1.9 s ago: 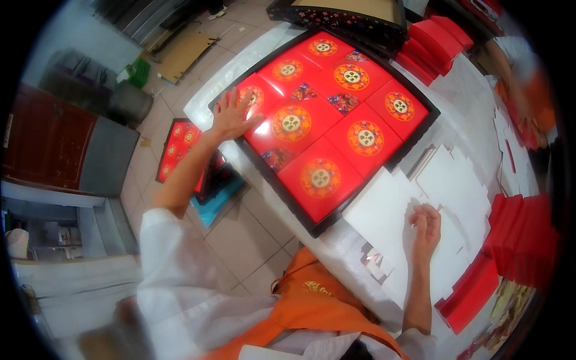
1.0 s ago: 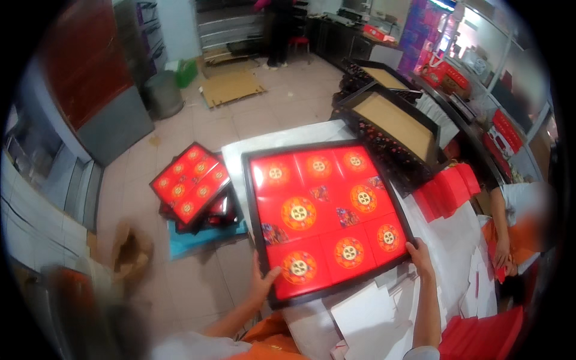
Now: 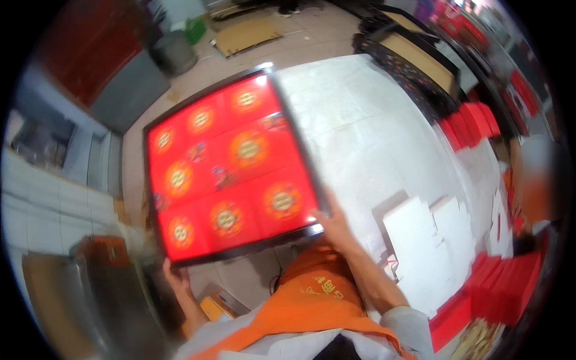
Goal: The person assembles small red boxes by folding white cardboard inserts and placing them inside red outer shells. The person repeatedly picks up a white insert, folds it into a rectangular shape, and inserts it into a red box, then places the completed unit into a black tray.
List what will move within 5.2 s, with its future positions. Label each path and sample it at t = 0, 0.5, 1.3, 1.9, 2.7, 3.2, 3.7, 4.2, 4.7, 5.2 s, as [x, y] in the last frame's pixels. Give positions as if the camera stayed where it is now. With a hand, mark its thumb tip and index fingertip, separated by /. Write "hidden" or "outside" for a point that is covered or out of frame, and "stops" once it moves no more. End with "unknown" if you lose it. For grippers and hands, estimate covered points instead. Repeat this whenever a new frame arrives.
black tray filled with red boxes: [225, 169] [219, 168] [189, 155] [182, 137] [177, 130] stops
black floral tray with brown base: [418, 61] [418, 61] [418, 61] [418, 61] [418, 61] [418, 61] [377, 56] [344, 43] [266, 117] [259, 122]
left hand: [167, 256]/[166, 247] [160, 266]/[157, 254] [196, 220]/[196, 209] [182, 179]/[182, 176] [195, 186]/[196, 184] [231, 176]/[235, 168] [365, 82]/[377, 67] [311, 57]/[320, 50] [193, 140]/[205, 134] [291, 293]/[315, 289]
right hand: [309, 208]/[321, 185] [311, 214]/[320, 185] [269, 178]/[269, 152] [293, 142]/[292, 123] [253, 141]/[257, 123] [182, 321]/[152, 307] [374, 322]/[378, 309] [368, 321]/[369, 310] [327, 340]/[334, 330] outside

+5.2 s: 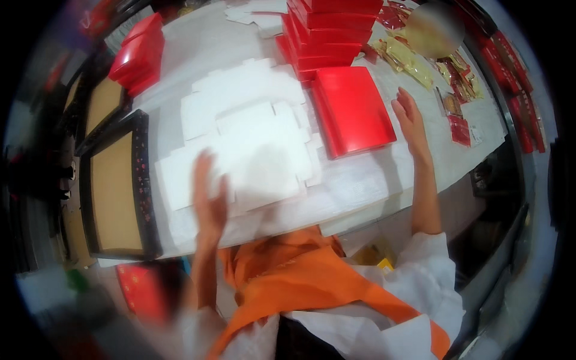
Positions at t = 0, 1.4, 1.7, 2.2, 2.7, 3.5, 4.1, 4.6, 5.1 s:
long red box with gold emblem: [324, 124] [193, 211] [108, 182] [103, 172] stops
long red box with gold emblem: [354, 108] [217, 207] [237, 189] [242, 168] [152, 138] [99, 222] [103, 220] [101, 216] [103, 221]
left hand: [223, 178]/[212, 155] [183, 278]/[167, 210] [118, 205]/[94, 183] [115, 172]/[98, 166] [171, 178]/[141, 153] [122, 238]/[98, 223] [115, 236]/[97, 224] [117, 218]/[100, 212] [135, 193]/[126, 185]
right hand: [397, 103]/[398, 92] [241, 193]/[222, 202] [228, 189]/[219, 196] [242, 172]/[234, 168] [161, 139]/[156, 139] [197, 130]/[195, 126] [202, 136]/[198, 130] [202, 139]/[198, 137] [317, 134]/[319, 114]

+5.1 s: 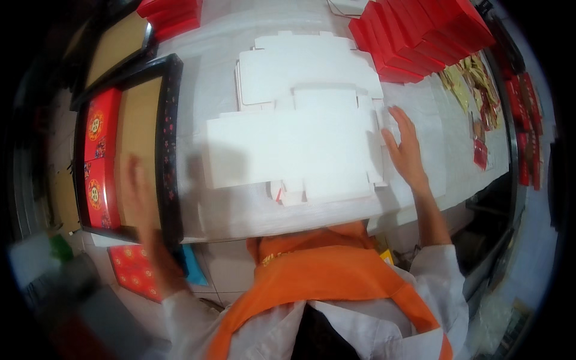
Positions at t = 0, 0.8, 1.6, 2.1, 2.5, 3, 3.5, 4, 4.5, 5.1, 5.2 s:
red and white folding carton: [301, 146] [313, 140] [313, 140] [312, 138] [328, 128] [314, 128] [337, 173] [317, 187] [318, 207] [320, 215] [320, 216]
left hand: [148, 166]/[133, 153] [236, 160]/[228, 142] [239, 159]/[220, 146] [229, 151]/[222, 142] [232, 164]/[227, 162] [225, 181]/[215, 160] [321, 249]/[328, 214] [309, 192]/[296, 179] [313, 207]/[299, 201] [315, 211]/[305, 204] [316, 211]/[308, 205]
right hand: [387, 131]/[391, 111] [386, 134]/[389, 116] [387, 132]/[388, 117] [386, 132]/[386, 118] [396, 132]/[396, 118] [409, 120]/[407, 102] [392, 140]/[385, 126] [365, 170]/[345, 153] [348, 180]/[329, 167] [348, 194]/[328, 180] [348, 197]/[328, 183]

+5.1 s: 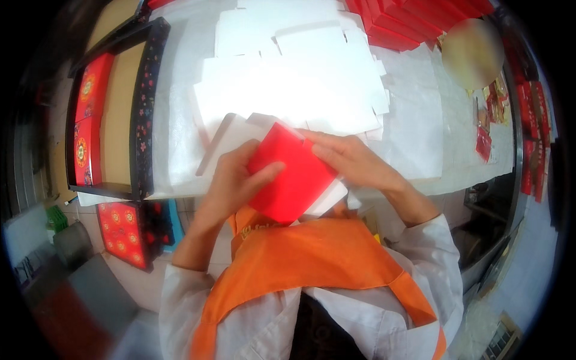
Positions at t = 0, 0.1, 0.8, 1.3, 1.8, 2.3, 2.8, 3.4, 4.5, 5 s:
red and white folding carton: [288, 173] [289, 174] [291, 178] [293, 184] [295, 178] [294, 174] [295, 193] [298, 195] [294, 158] [245, 108]
red foil snack packet: hidden hidden hidden hidden hidden hidden hidden hidden [476, 54] [427, 30]
left hand: [279, 164]/[271, 157] [281, 165]/[274, 159] [287, 168]/[284, 162] [287, 175]/[285, 169] [286, 166]/[285, 158] [300, 148]/[293, 127] [261, 176]/[257, 163] [273, 174]/[259, 161] [256, 144]/[247, 119] [214, 104]/[213, 99]
right hand: [318, 148]/[299, 133] [318, 152]/[299, 136] [324, 168]/[306, 141] [324, 175]/[303, 149] [333, 177]/[313, 152] [315, 168]/[315, 108] [329, 163]/[320, 144] [333, 160]/[334, 148] [391, 115]/[387, 111] [425, 37]/[428, 26]

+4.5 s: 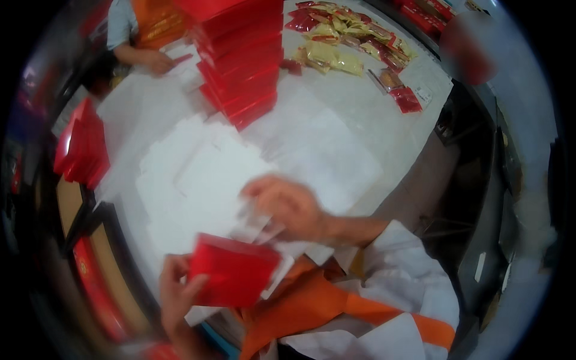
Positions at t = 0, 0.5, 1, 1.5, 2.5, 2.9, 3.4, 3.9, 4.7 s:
red and white folding carton: [234, 270] [194, 242] [191, 241] [188, 241] [224, 238] [262, 288] stops
red foil snack packet: [292, 67] [280, 62] [322, 77] [212, 207] hidden hidden hidden hidden hidden
left hand: [203, 277]/[188, 265] [171, 256]/[170, 251] [166, 256]/[160, 251] [167, 259]/[151, 251] [229, 276]/[201, 264] [234, 298]/[229, 284] [249, 299]/[223, 301] [249, 296]/[234, 293] [245, 291]/[235, 286]
right hand: [261, 202]/[258, 200] [286, 67]/[280, 55] [337, 78]/[329, 71] [238, 192]/[227, 178] [239, 220]/[227, 202] [264, 268]/[251, 266] [275, 263]/[276, 257] [270, 271]/[262, 265] [270, 265]/[263, 264]

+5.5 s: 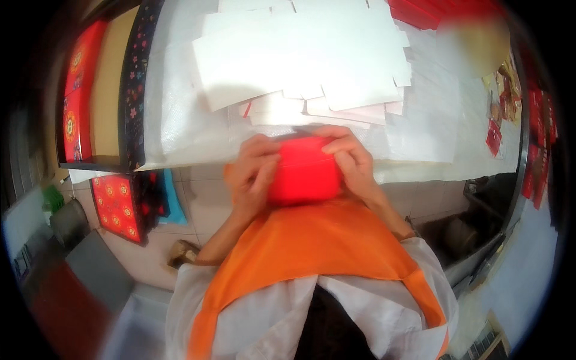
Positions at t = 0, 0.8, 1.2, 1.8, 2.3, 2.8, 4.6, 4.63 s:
red and white folding carton: [304, 169] [298, 136] [108, 56] [121, 23] stops
red and white folding carton: [301, 52] [301, 52] [301, 52] [301, 52] [293, 60] [316, 48] [299, 141] [299, 141]
left hand: [271, 159]/[274, 159] [246, 202]/[309, 153] [127, 101]/[95, 53] [108, 35]/[104, 38] [212, 87]/[185, 72] [190, 96]/[169, 78] [287, 141]/[285, 134] [288, 143]/[286, 134]
right hand: [334, 154]/[325, 151] [335, 52]/[330, 58] outside [387, 49]/[377, 41] [386, 60]/[401, 42] [427, 68]/[430, 54] [335, 115]/[314, 101] [333, 116]/[313, 102]

